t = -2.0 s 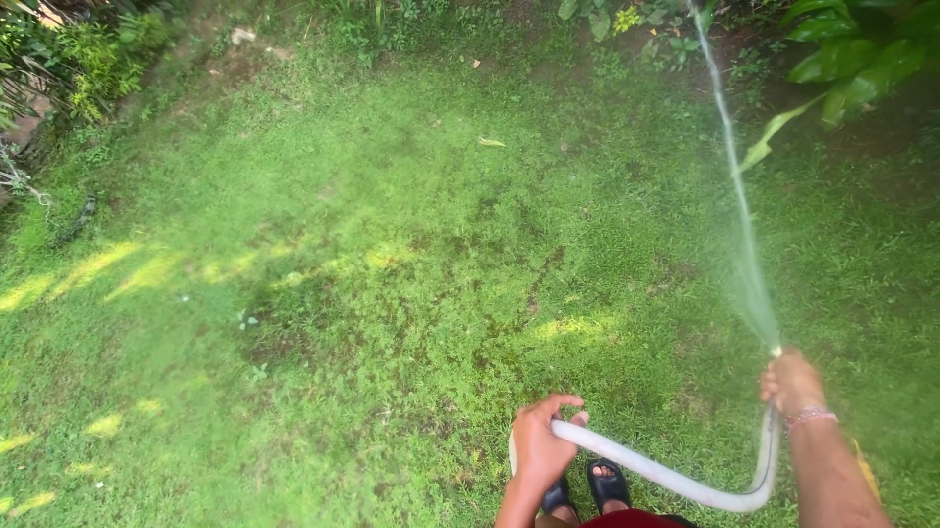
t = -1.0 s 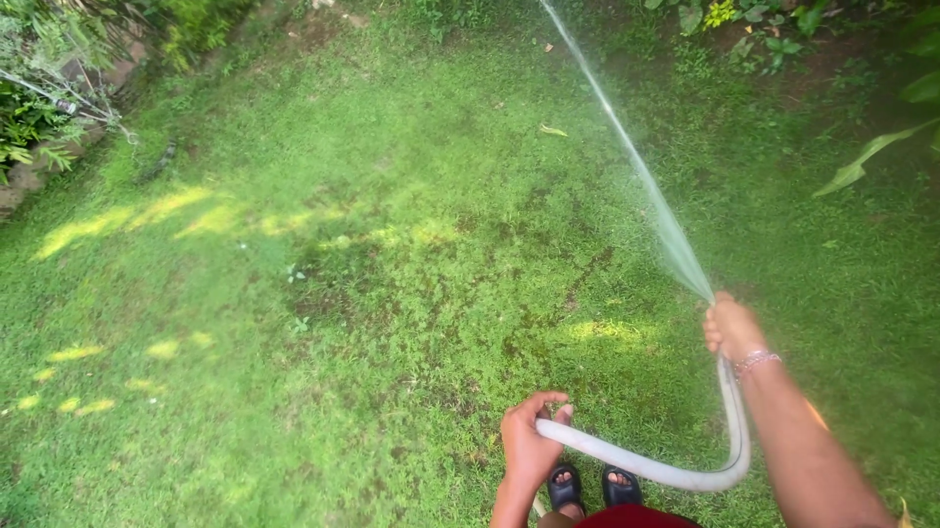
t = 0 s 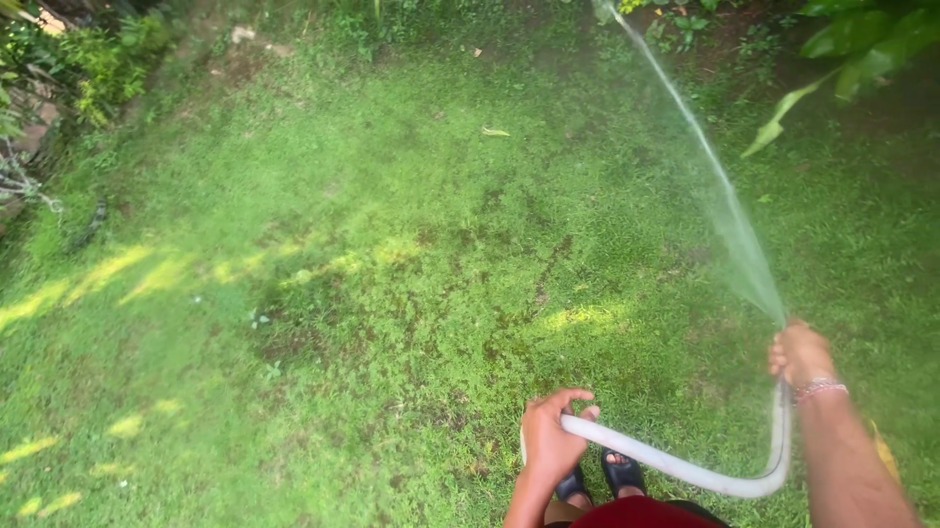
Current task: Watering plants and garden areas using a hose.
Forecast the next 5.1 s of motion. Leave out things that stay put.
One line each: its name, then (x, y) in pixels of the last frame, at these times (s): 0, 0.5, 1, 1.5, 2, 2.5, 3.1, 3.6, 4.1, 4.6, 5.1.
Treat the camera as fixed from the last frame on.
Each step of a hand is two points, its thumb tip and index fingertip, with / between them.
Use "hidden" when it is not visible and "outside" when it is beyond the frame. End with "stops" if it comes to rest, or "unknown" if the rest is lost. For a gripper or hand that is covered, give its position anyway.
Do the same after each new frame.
white garden hose: (698, 475) (681, 513) outside outside outside outside outside outside outside (790, 515) (585, 365)
left hand: (595, 413)/(592, 401) (587, 432)/(590, 420) (724, 516)/(717, 498) outside outside outside outside outside outside (637, 465)/(626, 452) (481, 386)/(478, 380)
right hand: (790, 325)/(782, 327) (790, 341)/(775, 356) (913, 409)/(895, 422) outside outside outside outside outside outside (796, 238)/(799, 228) (563, 154)/(566, 145)

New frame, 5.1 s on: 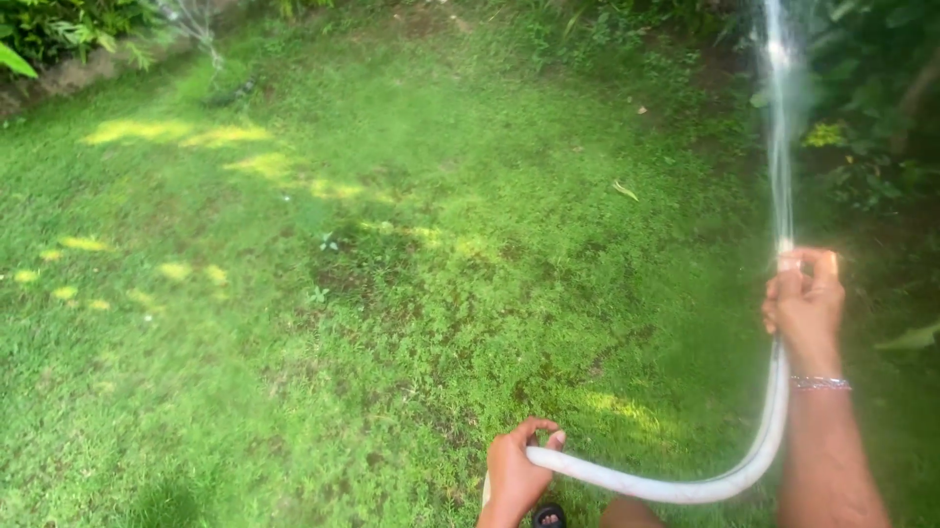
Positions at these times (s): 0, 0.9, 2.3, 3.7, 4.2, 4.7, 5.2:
white garden hose: (698, 491) (581, 179) outside outside outside outside outside
left hand: (563, 441)/(561, 433) (509, 213)/(503, 220) (441, 15)/(437, 15) outside outside outside outside
right hand: (781, 265)/(789, 257) (600, 21)/(601, 19) outside outside outside outside outside

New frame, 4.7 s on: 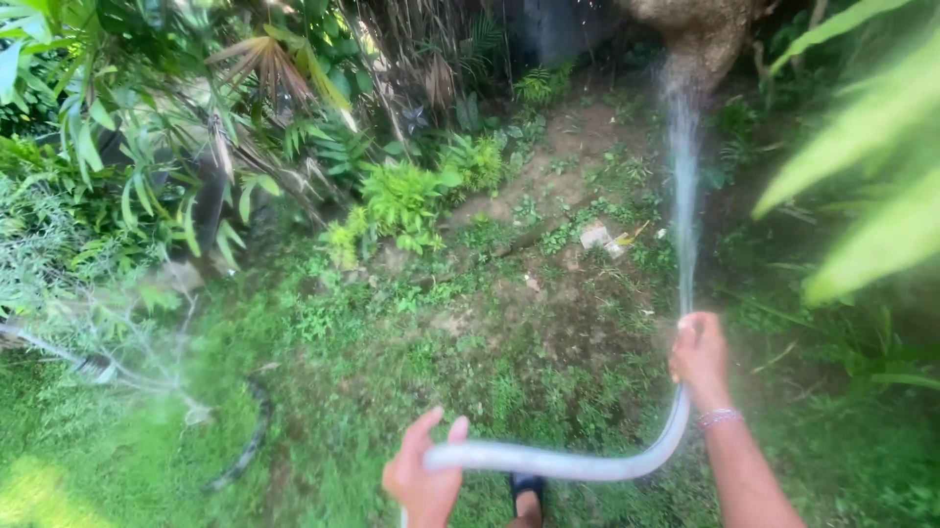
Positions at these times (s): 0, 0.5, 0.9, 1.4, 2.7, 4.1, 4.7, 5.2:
white garden hose: (602, 469) (555, 328) (599, 339) (641, 390) (603, 481) (624, 456) (628, 448) (647, 457)
left hand: (462, 425)/(435, 412) (470, 262)/(462, 253) (477, 329)/(471, 333) (545, 375)/(531, 365) (505, 439)/(495, 438) (527, 412)/(519, 412) (530, 407)/(522, 407) (551, 408)/(542, 405)
right hand: (682, 322)/(685, 321) (630, 229)/(632, 229) (610, 224)/(615, 222) (719, 246)/(730, 243) (633, 287)/(638, 280) (652, 270)/(654, 266) (667, 277)/(668, 275) (705, 294)/(709, 290)

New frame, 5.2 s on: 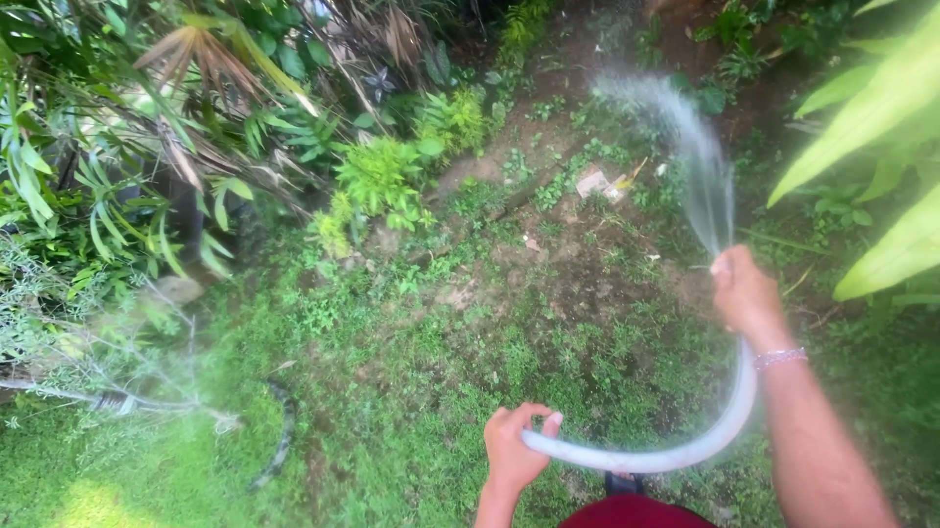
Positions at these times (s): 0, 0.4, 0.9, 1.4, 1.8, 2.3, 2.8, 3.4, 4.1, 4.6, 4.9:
white garden hose: (664, 461) (672, 476) outside outside outside outside outside outside outside hidden hidden
left hand: (558, 419)/(548, 416) (565, 442)/(553, 439) (546, 506)/(533, 496) outside outside outside outside outside outside outside outside
right hand: (715, 270)/(719, 264) (757, 285)/(767, 273) (765, 350)/(777, 340) (917, 520)/(937, 513) outside outside outside unknown

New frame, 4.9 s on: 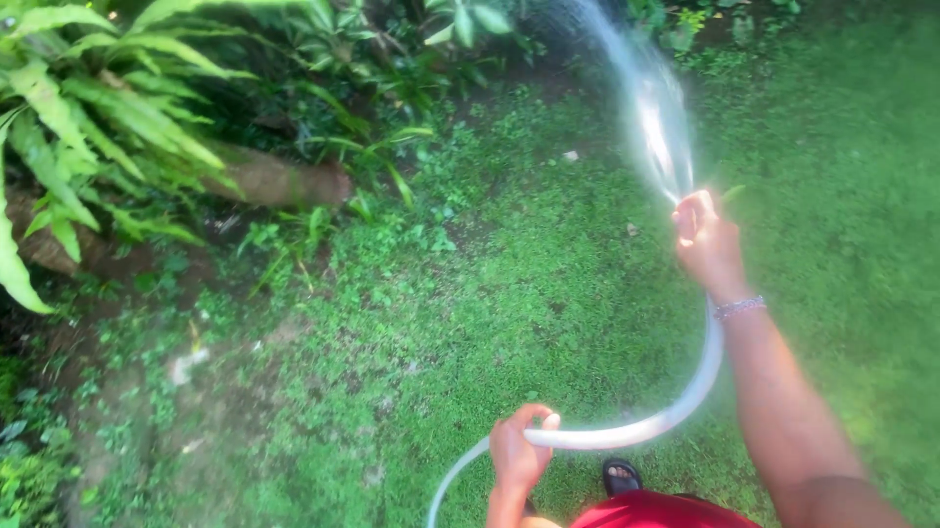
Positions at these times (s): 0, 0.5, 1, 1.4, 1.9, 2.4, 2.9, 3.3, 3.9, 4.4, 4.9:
white garden hose: (643, 430) (685, 442) (702, 448) (684, 454) (614, 478) outside outside outside outside outside outside
left hand: (555, 419)/(549, 421) (586, 420)/(584, 420) (597, 427)/(596, 428) (582, 427)/(575, 423) (516, 472)/(509, 466) outside outside outside outside outside outside
right hand: (677, 211)/(684, 206) (795, 220)/(809, 212) (858, 229)/(873, 221) (794, 250)/(808, 239) (588, 277)/(589, 271) (347, 389)/(343, 383) outside outside outside (88, 513)/(92, 508) (47, 527)/(48, 524)

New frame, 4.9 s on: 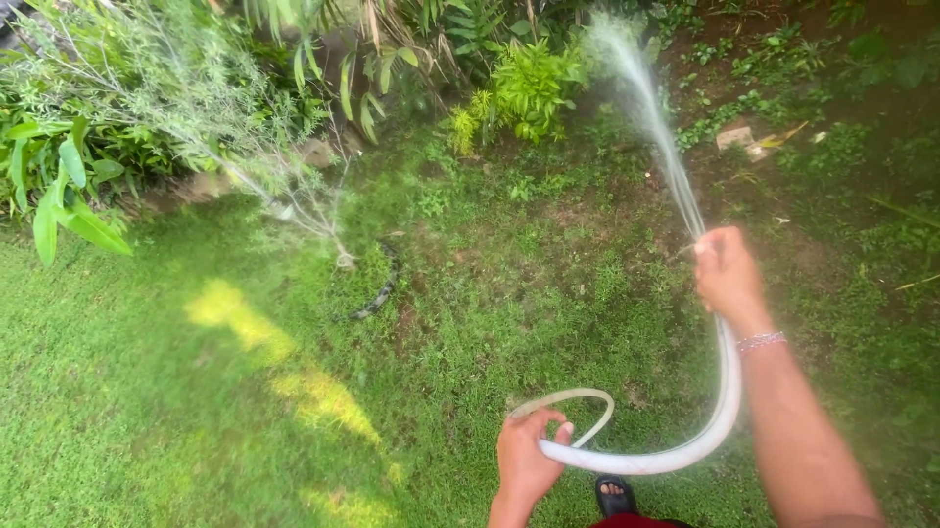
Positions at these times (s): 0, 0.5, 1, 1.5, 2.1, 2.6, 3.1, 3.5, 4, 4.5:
white garden hose: (661, 462) (654, 454) (654, 454) (656, 447) (650, 432) (635, 453) (597, 477) (612, 499) (634, 469) (645, 443)
left hand: (567, 431)/(564, 421) (561, 425)/(559, 417) (562, 423)/(558, 416) (566, 420)/(561, 415) (569, 418)/(564, 413) (573, 449)/(566, 440) (530, 461)/(523, 456) (540, 458)/(539, 449) (566, 425)/(562, 413) (581, 416)/(576, 405)
right hand: (698, 253)/(699, 248) (695, 273)/(695, 268) (713, 278)/(715, 274) (735, 254)/(737, 248) (737, 251)/(720, 271) (597, 332)/(617, 354) (650, 325)/(642, 339) (695, 344)/(682, 360) (755, 303)/(738, 316) (800, 263)/(779, 276)

